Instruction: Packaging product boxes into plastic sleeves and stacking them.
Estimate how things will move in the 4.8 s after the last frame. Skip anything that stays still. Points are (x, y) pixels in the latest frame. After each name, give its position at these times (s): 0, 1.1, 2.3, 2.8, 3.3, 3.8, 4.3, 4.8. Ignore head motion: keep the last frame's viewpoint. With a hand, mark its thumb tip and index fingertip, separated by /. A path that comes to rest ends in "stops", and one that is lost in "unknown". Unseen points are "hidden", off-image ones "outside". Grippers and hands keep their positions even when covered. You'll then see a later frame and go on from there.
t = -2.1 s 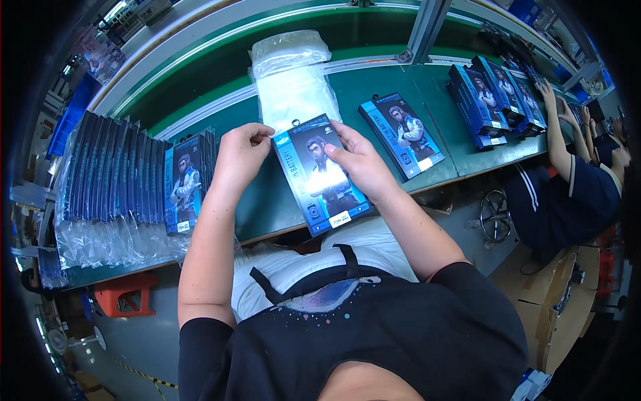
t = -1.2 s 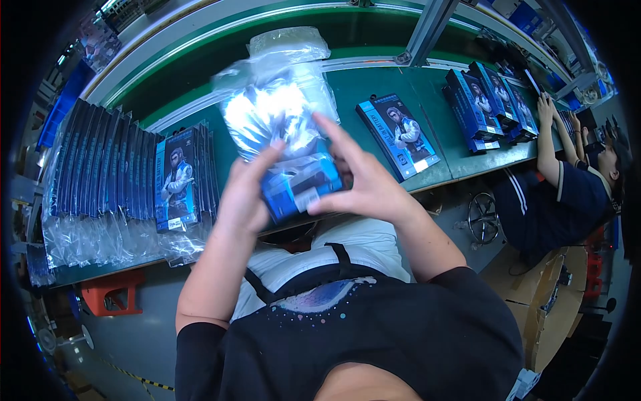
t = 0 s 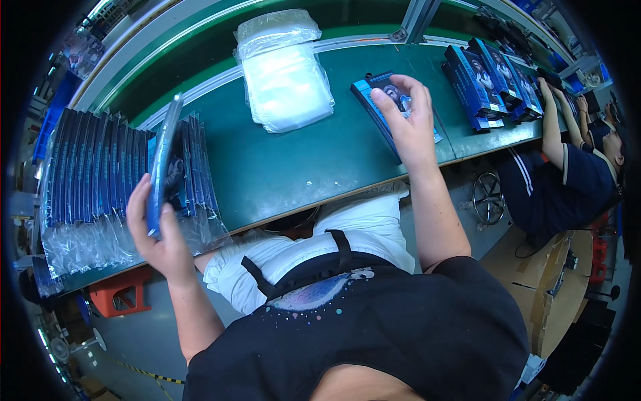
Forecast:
blue product box: (391, 112) (318, 168) (317, 154) (278, 139) (348, 154) (267, 159) (160, 156) (153, 172)
blue product box: (478, 80) (478, 80) (478, 80) (478, 80) (478, 80) (478, 80) (478, 80) (432, 79)
clear plastic sleeve: (288, 90) (287, 87) (288, 98) (254, 106) (345, 159) (260, 167) (161, 170) (155, 186)
left hand: (172, 205)/(154, 178) (270, 120)/(276, 113) (268, 135)/(268, 124) (254, 123)/(269, 117) (274, 159)/(312, 155) (221, 211)/(218, 156) (179, 181)/(151, 155) (272, 141)/(280, 127)
right hand: (374, 97)/(392, 82) (324, 138)/(298, 127) (326, 132)/(340, 137) (318, 192)/(314, 103) (297, 197)/(278, 176) (395, 98)/(392, 95) (459, 119)/(509, 111) (423, 136)/(478, 112)

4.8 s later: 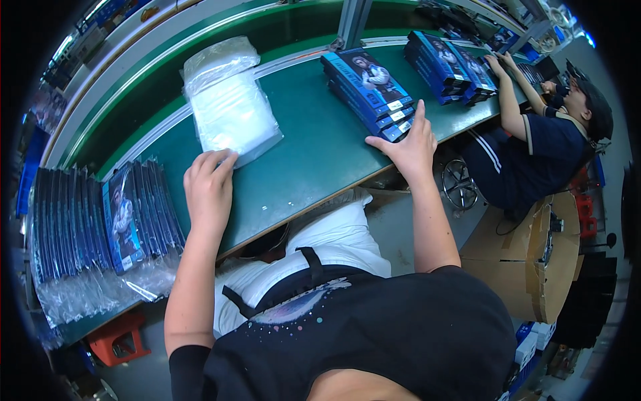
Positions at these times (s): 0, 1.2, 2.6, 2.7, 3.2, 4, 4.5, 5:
blue product box: (371, 82) (289, 204) (241, 203) (226, 203) (274, 182) (226, 207) (117, 216) (115, 221)
blue product box: (373, 103) (336, 94) (336, 94) (336, 94) (336, 94) (336, 94) (336, 94) (344, 93)
blue product box: (375, 112) (336, 110) stops
clear plastic sleeve: (235, 122) (232, 120) (204, 156) (191, 159) (275, 176) (222, 217) (121, 228) (120, 235)
left hand: (226, 173)/(231, 158) (231, 161)/(234, 152) (201, 172)/(212, 162) (189, 171)/(202, 161) (221, 202)/(259, 189) (185, 266)/(191, 206) (143, 233)/(124, 204) (240, 179)/(247, 166)
right hand: (373, 139)/(425, 104) (299, 171)/(275, 156) (250, 200)/(256, 189) (264, 226)/(247, 176) (296, 167)/(275, 163) (276, 132)/(266, 141) (337, 75)/(336, 76) (344, 93)/(359, 62)

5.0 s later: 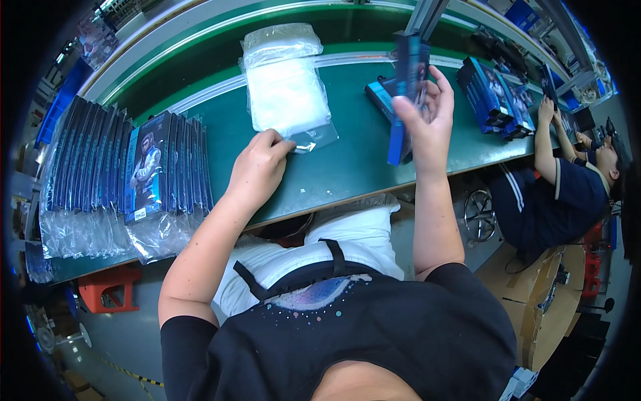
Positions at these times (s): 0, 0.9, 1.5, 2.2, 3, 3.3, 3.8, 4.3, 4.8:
blue product box: (409, 98) (328, 197) (322, 183) (273, 117) (283, 171) (191, 145) (141, 155) stops
blue product box: (389, 105) (389, 105) (389, 105) (389, 105) (389, 105) (389, 105) (408, 108) (407, 140) (346, 159)
clear plastic sleeve: (292, 106) (288, 107) (294, 119) (265, 103) (276, 178) (189, 159) (142, 169) stops
left hand: (283, 157)/(293, 146) (273, 141)/(274, 139) (276, 163)/(285, 152) (275, 159)/(287, 147) (235, 216)/(247, 170) (162, 221)/(145, 171) (226, 156)/(228, 130) (276, 131)/(287, 114) (268, 129)/(273, 120)
right hand: (404, 99)/(421, 74) (332, 170)/(321, 150) (328, 161)/(333, 147) (306, 183)/(318, 112) (343, 124)/(340, 119) (378, 102)/(369, 105) (385, 118)/(416, 90) (395, 116)/(362, 130) (349, 142)/(331, 132)

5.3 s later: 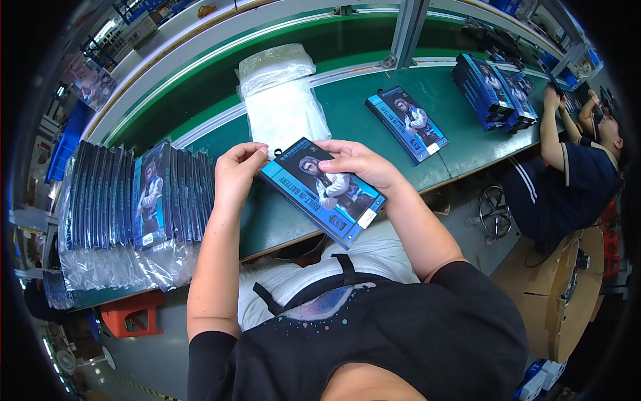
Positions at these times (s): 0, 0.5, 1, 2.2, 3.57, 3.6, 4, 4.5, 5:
blue product box: (324, 192) (316, 184) (319, 199) (329, 145) (296, 170) (296, 171) (200, 195) (148, 193) (148, 193)
blue product box: (407, 123) (407, 123) (407, 123) (407, 123) (407, 123) (407, 123) (407, 123) (400, 123) (390, 144)
clear plastic sleeve: (287, 120) (289, 124) (293, 130) (331, 162) (290, 181) (290, 181) (193, 204) (148, 208) (148, 208)
clear plastic sleeve: hidden hidden hidden hidden hidden hidden hidden (260, 131) (284, 123)
left hand: (264, 152)/(266, 148) (269, 165)/(276, 148) (263, 173)/(266, 151) (286, 196)/(315, 183) (255, 214)/(262, 172) (255, 218)/(262, 174) (176, 263)/(159, 214) (209, 205)/(195, 178) (280, 158)/(287, 142)
right hand: (322, 164)/(306, 149) (319, 159)/(321, 142) (321, 177)/(317, 156) (360, 146)/(349, 132) (357, 141)/(359, 128) (352, 138)/(354, 123) (381, 106)/(374, 105) (383, 132)/(406, 98) (401, 118)/(360, 131)

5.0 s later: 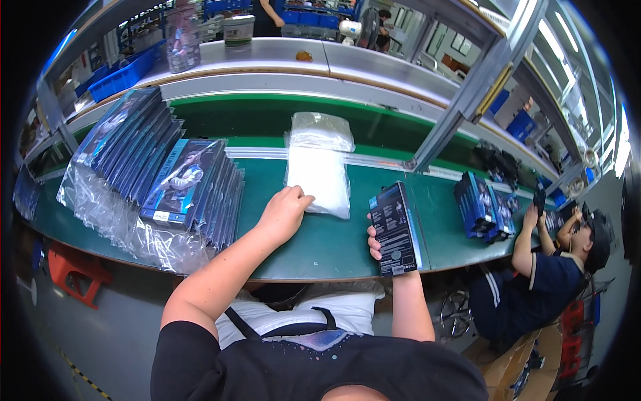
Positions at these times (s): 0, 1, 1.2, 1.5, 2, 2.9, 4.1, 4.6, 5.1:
blue product box: (395, 229) (316, 254) (320, 247) (321, 248) (307, 250) (320, 236) (181, 173) stops
stack of blue product boxes: (488, 210) (488, 210) (488, 210) (488, 210) (488, 210) (488, 210) (488, 210) (488, 210) (476, 220)
clear plastic sleeve: (317, 182) (313, 183) (317, 183) (329, 193) (305, 203) (315, 244) (176, 188) stops
left hand: (303, 209)/(313, 199) (280, 189)/(281, 188) (284, 200)/(285, 197) (294, 214)/(300, 210) (293, 209)/(301, 210) (300, 240)/(314, 219) (312, 263)/(321, 250) (343, 275)/(352, 264) (327, 283)/(339, 269)
right hand: (409, 212)/(375, 212) (325, 236)/(316, 217) (330, 229)/(329, 204) (328, 229)/(337, 213) (320, 260)/(321, 237) (354, 224)/(351, 212) (440, 216)/(438, 213) (515, 239)/(511, 245) (504, 221)/(509, 232)

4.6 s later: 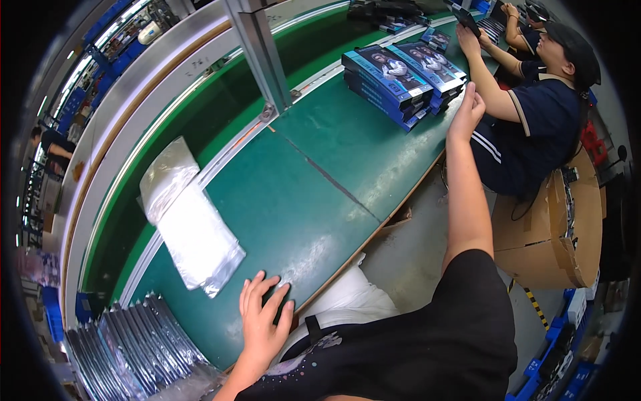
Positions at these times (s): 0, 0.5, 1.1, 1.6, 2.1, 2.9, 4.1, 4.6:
blue product box: (389, 72) (388, 80) (340, 124) (326, 143) (319, 136) (290, 234) (271, 272) (221, 292)
stack of blue product boxes: (409, 82) (407, 89) (364, 122) (335, 153) stops
clear plastic sleeve: (203, 244) (203, 244) (203, 244) (203, 244) (201, 245) (199, 242) (202, 263) (184, 296)
left hand: (289, 306)/(287, 290) (286, 317)/(284, 298) (273, 304)/(271, 291) (215, 291)/(213, 280) (217, 278)/(213, 265) (216, 267)/(215, 262) (219, 305)/(208, 290) (189, 306)/(197, 289)
right hand: (472, 86)/(471, 91) (442, 66)/(456, 72) (408, 81)/(418, 83) (425, 61)/(425, 61) (287, 189)/(289, 136) (248, 263)/(238, 249) (249, 281)/(255, 266) (255, 341)/(214, 276)

